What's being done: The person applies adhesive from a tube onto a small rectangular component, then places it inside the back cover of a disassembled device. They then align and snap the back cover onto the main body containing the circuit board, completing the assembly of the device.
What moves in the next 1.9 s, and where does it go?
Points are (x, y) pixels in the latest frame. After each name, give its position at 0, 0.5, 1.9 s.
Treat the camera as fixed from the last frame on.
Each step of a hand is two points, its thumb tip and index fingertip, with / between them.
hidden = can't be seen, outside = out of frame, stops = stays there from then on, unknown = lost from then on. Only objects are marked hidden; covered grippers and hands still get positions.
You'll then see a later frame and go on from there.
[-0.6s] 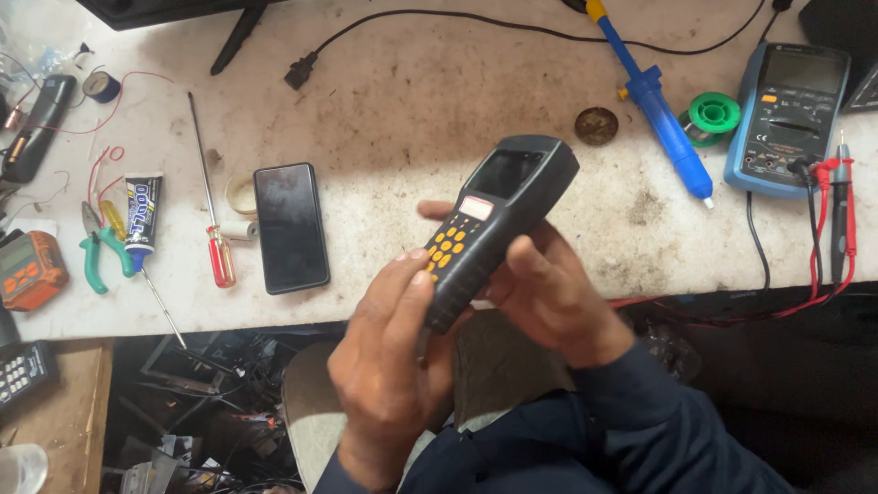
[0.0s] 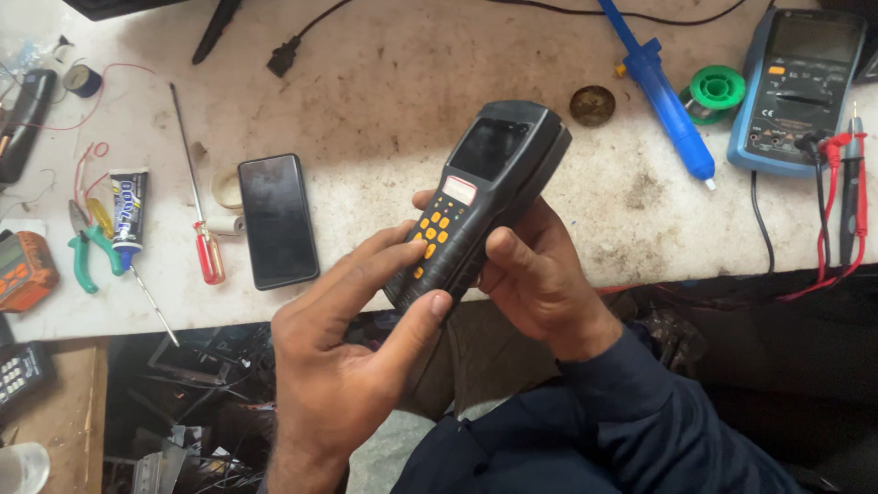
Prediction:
black handheld meter with yellow buttons: (475, 210) (494, 205) (490, 229)
left hand: (440, 303)/(414, 245) (453, 321)/(439, 260) (427, 300)/(389, 260)
right hand: (502, 235)/(462, 170) (509, 234)/(468, 170) (548, 258)/(529, 167)

